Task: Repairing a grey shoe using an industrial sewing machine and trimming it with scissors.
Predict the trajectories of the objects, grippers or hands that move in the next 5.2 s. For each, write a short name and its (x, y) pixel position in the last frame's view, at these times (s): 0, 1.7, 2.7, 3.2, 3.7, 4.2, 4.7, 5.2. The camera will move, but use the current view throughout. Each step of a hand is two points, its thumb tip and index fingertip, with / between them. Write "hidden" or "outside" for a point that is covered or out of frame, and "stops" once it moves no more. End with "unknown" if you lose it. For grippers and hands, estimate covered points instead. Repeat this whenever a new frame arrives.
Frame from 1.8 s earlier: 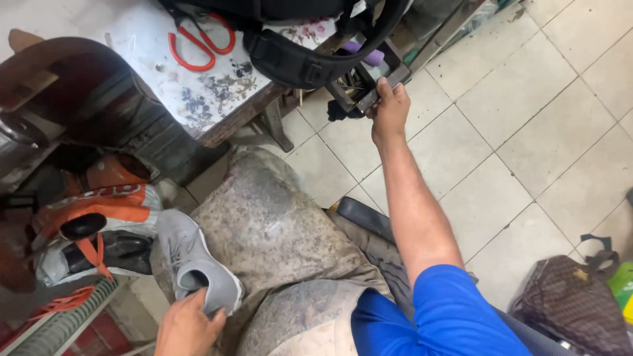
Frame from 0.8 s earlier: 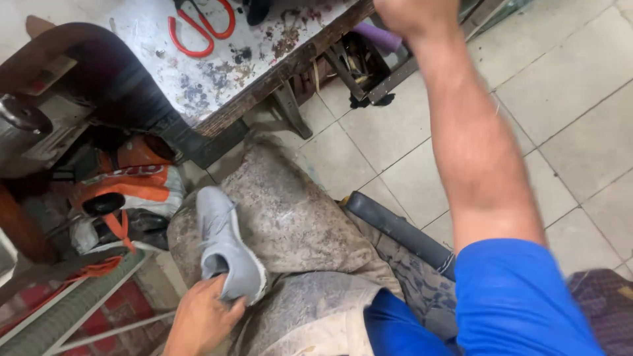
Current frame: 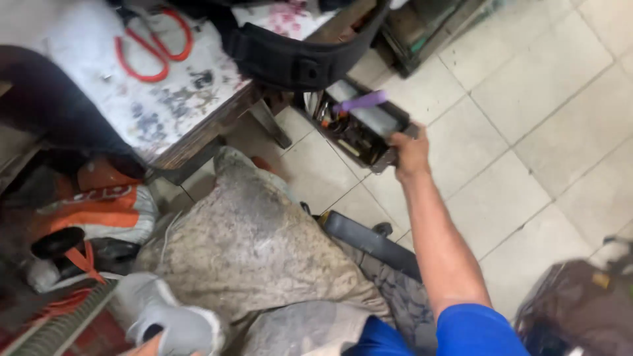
grey sneaker: (168, 314) (266, 235) (266, 235) (266, 235) (266, 235) (266, 235) (249, 236) (186, 250)
wooden tool drawer: (358, 121) (428, 128) (439, 100) (429, 104) (392, 69) (359, 66) (328, 69) hidden
black backpack: (292, 25) (234, 10) outside (222, 15) (263, 19) outside outside outside
left hand: (219, 324)/(205, 314) outside/(245, 30) (292, 22)/outside (268, 18)/(246, 19) (269, 20)/(250, 18) (279, 48)/(276, 16) (304, 276)/(288, 258) (208, 289)/(204, 268)
right hand: (395, 131)/(402, 121) (456, 169)/(459, 139) (453, 137)/(454, 114) (446, 132)/(441, 121) (395, 85)/(404, 72) (398, 15)/outside (249, 200)/(247, 186) (122, 116)/(118, 105)

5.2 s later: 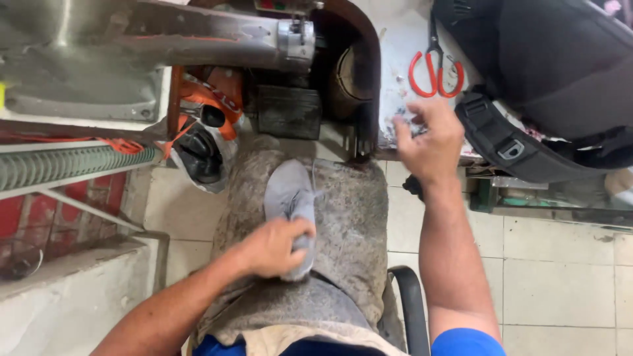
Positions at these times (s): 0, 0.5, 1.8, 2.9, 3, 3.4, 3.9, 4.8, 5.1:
grey sneaker: (291, 213) (253, 188) (233, 159) (238, 174) (238, 175) (237, 173) (239, 169) (235, 180) (253, 167)
left hand: (301, 259)/(309, 240) (261, 234)/(269, 212) (224, 207)/(233, 183) (226, 232)/(240, 206) (228, 232)/(239, 206) (229, 231)/(240, 205) (232, 229)/(243, 202) (228, 204)/(228, 176) (238, 166)/(222, 143)
right hand: (394, 117)/(406, 113) (277, 116)/(287, 87) (284, 75)/(281, 69) unknown

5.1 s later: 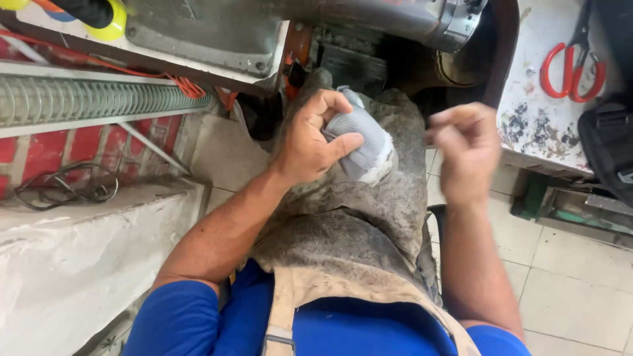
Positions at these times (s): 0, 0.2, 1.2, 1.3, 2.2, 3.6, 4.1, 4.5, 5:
grey sneaker: (358, 138) (372, 143) (328, 158) (329, 158) (348, 160) (417, 149) (434, 108) (365, 142) (381, 139)
left hand: (362, 139)/(351, 111) (378, 148)/(364, 115) (341, 217)/(328, 154) (341, 217)/(330, 154) (351, 199)/(355, 144) (380, 146)/(367, 160) (402, 90)/(416, 107) (364, 146)/(369, 149) (375, 139)/(386, 137)
right hand: (437, 128)/(445, 118) (373, 192)/(411, 130) (345, 214)/(355, 193) (345, 214)/(355, 194) (359, 203)/(374, 168) (426, 122)/(428, 113) (468, 47)/(469, 37) (452, 23)/outside (493, 57)/(492, 58)

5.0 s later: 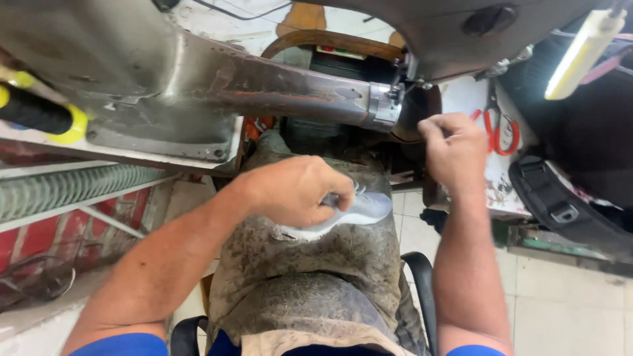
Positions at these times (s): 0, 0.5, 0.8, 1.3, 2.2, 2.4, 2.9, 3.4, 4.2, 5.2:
grey sneaker: (336, 211) (343, 210) (329, 219) (312, 227) (351, 186) (359, 179) (365, 163) (375, 129) (376, 127) (375, 114)
left hand: (331, 212)/(340, 208) (339, 213)/(350, 209) (321, 225)/(329, 218) (307, 236)/(314, 228) (358, 175)/(367, 170) (362, 169)/(370, 157) (365, 140)/(374, 120) (357, 84)/(368, 69) (362, 130)/(361, 108) (364, 111)/(365, 81)
right hand: (422, 123)/(421, 123) (408, 99)/(409, 89) (429, 119)/(427, 131) (372, 152)/(376, 151) (380, 195)/(388, 168) (389, 184)/(395, 163) (394, 163)/(424, 147) (397, 103)/(413, 90) (404, 87)/(426, 67) (412, 88)/(420, 64)

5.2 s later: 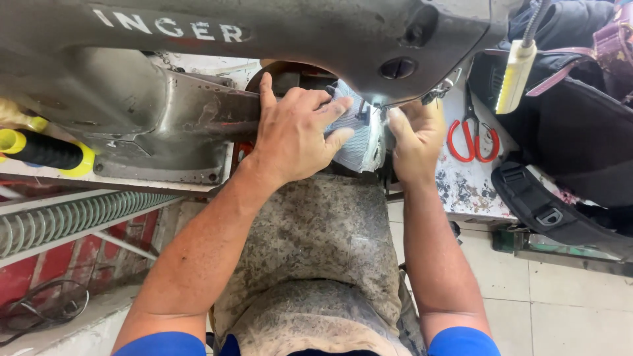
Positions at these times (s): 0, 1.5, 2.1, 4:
right hand: (391, 109)/(397, 87) (419, 191)/(421, 181) (373, 126)/(383, 83) (379, 132)/(387, 104)

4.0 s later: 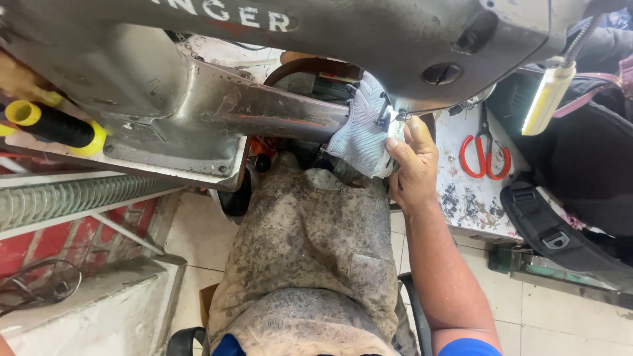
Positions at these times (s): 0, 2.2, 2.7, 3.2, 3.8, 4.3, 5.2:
right hand: (391, 142)/(401, 115) (382, 157)/(400, 112) (382, 158)/(399, 117) (396, 143)/(395, 112) (398, 139)/(394, 119) (396, 134)/(388, 127) (399, 140)/(390, 121)

